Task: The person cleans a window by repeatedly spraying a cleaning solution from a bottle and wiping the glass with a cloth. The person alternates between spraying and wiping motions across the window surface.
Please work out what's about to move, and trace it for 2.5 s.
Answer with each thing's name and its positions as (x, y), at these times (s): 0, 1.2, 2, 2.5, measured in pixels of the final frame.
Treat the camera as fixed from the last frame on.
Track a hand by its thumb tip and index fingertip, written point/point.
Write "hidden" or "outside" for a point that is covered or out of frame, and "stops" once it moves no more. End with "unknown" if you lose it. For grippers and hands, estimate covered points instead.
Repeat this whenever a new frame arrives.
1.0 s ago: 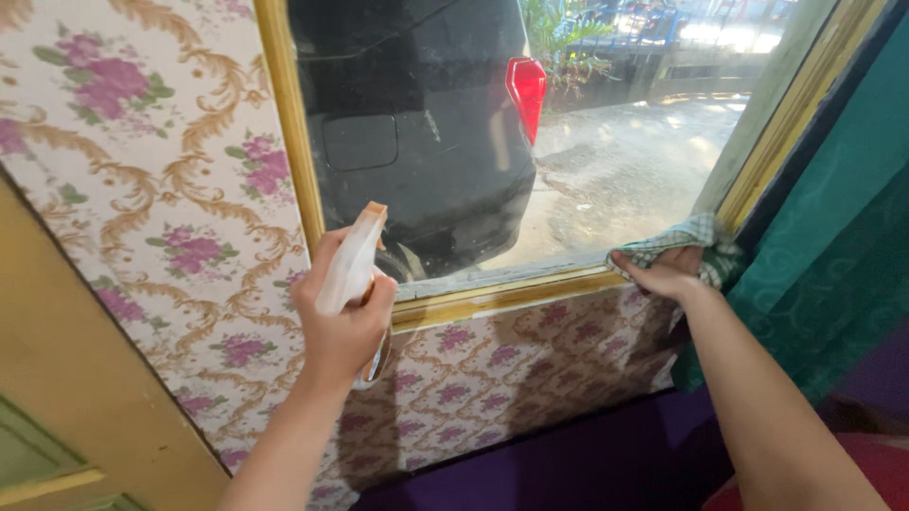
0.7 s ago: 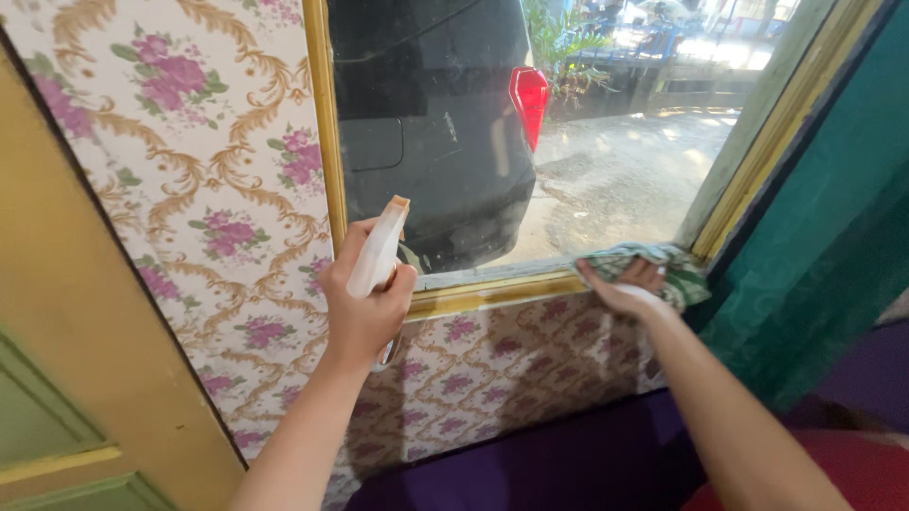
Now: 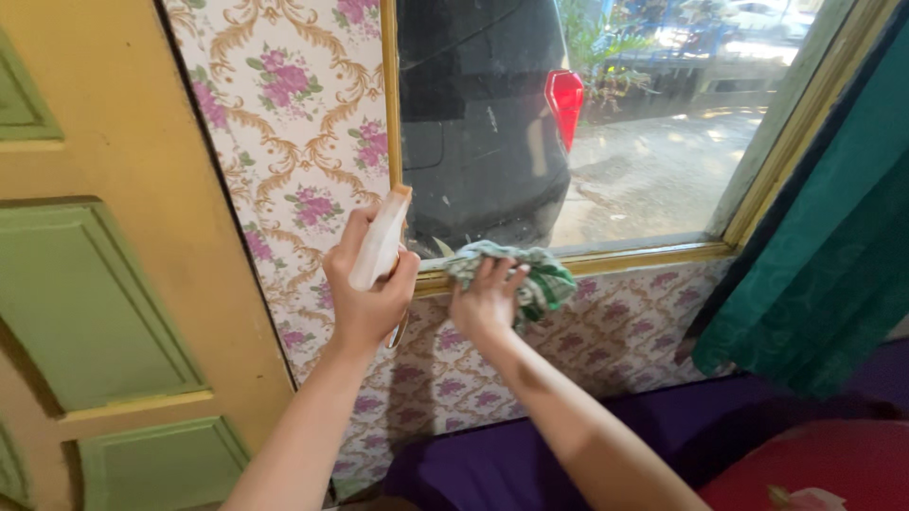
white spray bottle with orange nozzle: (385, 264) (436, 270) (400, 277) (389, 291)
green and white striped cloth: (517, 275) (641, 263) (638, 248) (480, 196)
left hand: (406, 246)/(397, 215) (451, 254)/(447, 229) (417, 257)/(411, 235) (406, 275)/(397, 245)
right hand: (457, 283)/(488, 259) (619, 292)/(630, 261) (603, 256)/(626, 247) (431, 245)/(429, 176)

